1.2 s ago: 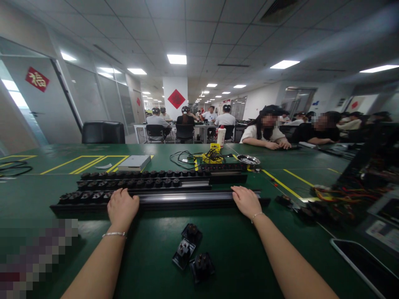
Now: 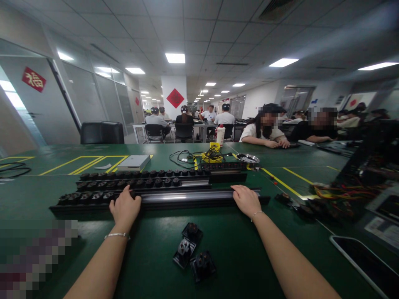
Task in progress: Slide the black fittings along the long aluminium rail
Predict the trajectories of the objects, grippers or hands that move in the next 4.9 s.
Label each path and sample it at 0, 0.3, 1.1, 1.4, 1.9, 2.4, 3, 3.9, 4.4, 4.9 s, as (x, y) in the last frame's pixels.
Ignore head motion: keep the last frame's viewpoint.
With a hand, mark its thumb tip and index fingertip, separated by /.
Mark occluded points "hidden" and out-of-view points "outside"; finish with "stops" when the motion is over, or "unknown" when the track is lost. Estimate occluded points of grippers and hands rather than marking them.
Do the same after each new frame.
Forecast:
black plastic fitting: (132, 194) (133, 194) (135, 196) (137, 196) (138, 195) (140, 194) (141, 194) (144, 195) stops
left hand: (136, 195)/(129, 186) (137, 195)/(129, 189) (142, 197)/(131, 191) (142, 198)/(133, 191) (143, 199)/(135, 190) (144, 199)/(139, 190) (145, 199)/(139, 190) (147, 199)/(143, 190) (146, 198)/(143, 194) (147, 198)/(143, 195)

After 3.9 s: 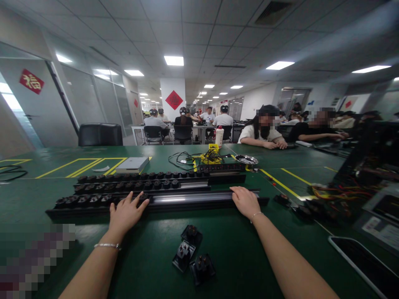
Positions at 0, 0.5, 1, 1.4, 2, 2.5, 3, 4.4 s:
black plastic fitting: (143, 198) (144, 198) (145, 198) (146, 197) (148, 198) (150, 198) (152, 197) (157, 197)
left hand: (146, 202)/(142, 192) (145, 201)/(142, 197) (146, 200)/(142, 198) (146, 200)/(142, 199) (148, 201)/(145, 201) (149, 201)/(146, 201) (150, 201)/(149, 201) (153, 203)/(152, 200)

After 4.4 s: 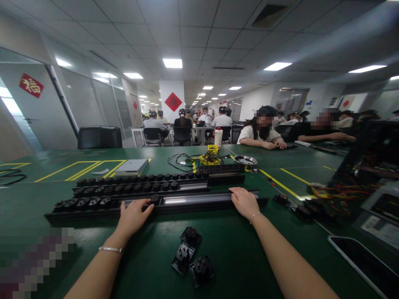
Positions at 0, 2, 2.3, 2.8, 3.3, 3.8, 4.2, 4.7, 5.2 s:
black plastic fitting: (156, 199) (161, 198) (161, 199) (164, 199) (166, 198) (168, 198) stops
left hand: (152, 205)/(151, 202) (157, 208)/(157, 201) (160, 209)/(159, 202) (161, 209)/(161, 201) (164, 209)/(163, 202) (165, 208)/(165, 201) stops

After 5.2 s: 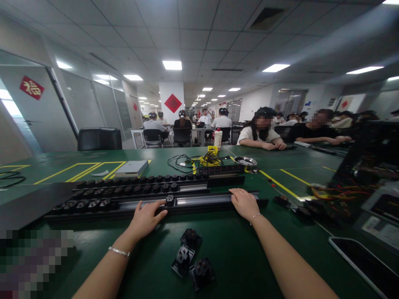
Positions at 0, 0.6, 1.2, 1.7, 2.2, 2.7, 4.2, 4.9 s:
black plastic fitting: (170, 199) (173, 200) (174, 200) (176, 199) (177, 200) (179, 199) (184, 198) (187, 198)
left hand: (166, 211)/(166, 204) (167, 212)/(168, 204) (172, 215)/(170, 204) (174, 216)/(173, 204) (174, 216)/(174, 204) (176, 215)/(176, 204) (178, 213)/(179, 204) (178, 216)/(181, 202)
right hand: (233, 195)/(229, 191) (233, 195)/(229, 191) (233, 195)/(229, 191) (233, 196)/(229, 191) (233, 195)/(229, 191) (233, 195)/(229, 191) (203, 207)/(198, 199) (197, 215)/(190, 204)

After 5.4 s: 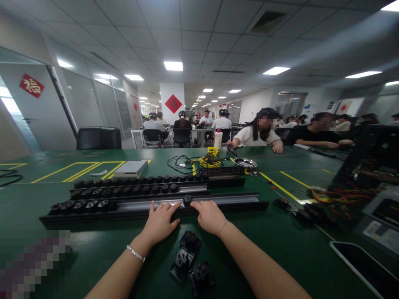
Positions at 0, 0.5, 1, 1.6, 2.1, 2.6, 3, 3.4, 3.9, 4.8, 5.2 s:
black plastic fitting: (188, 200) (190, 200) (191, 200) (194, 200) (196, 200) (198, 199) (199, 200) (200, 200) (202, 200) (206, 199) (207, 199)
right hand: (200, 215)/(190, 206) (202, 214)/(193, 206) (203, 212)/(194, 206) (204, 212)/(196, 206) (207, 211)/(199, 206) (209, 210)/(201, 206) (209, 210)/(203, 206) (210, 210)/(204, 206) (211, 210)/(206, 206) (214, 209)/(210, 206) (215, 209)/(212, 206)

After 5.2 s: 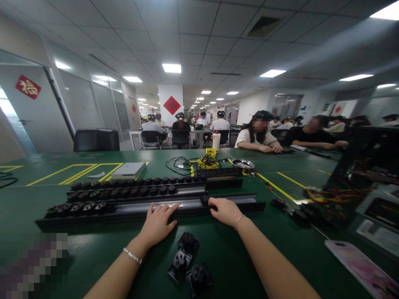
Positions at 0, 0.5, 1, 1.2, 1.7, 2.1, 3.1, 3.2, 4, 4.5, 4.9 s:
black plastic fitting: (205, 200) (208, 199) (210, 200) (210, 200) (213, 199) (217, 198) (217, 198) (216, 198) (219, 197) (221, 197) (222, 197)
right hand: (213, 210)/(210, 207) (214, 210)/(212, 207) (215, 209)/(214, 208) (216, 208)/(216, 208) (217, 200)/(217, 201) (211, 198)/(215, 190) (212, 197)/(214, 198) (212, 197)/(214, 198) (215, 199)/(217, 194) (217, 199)/(219, 194) (220, 198)/(222, 193)

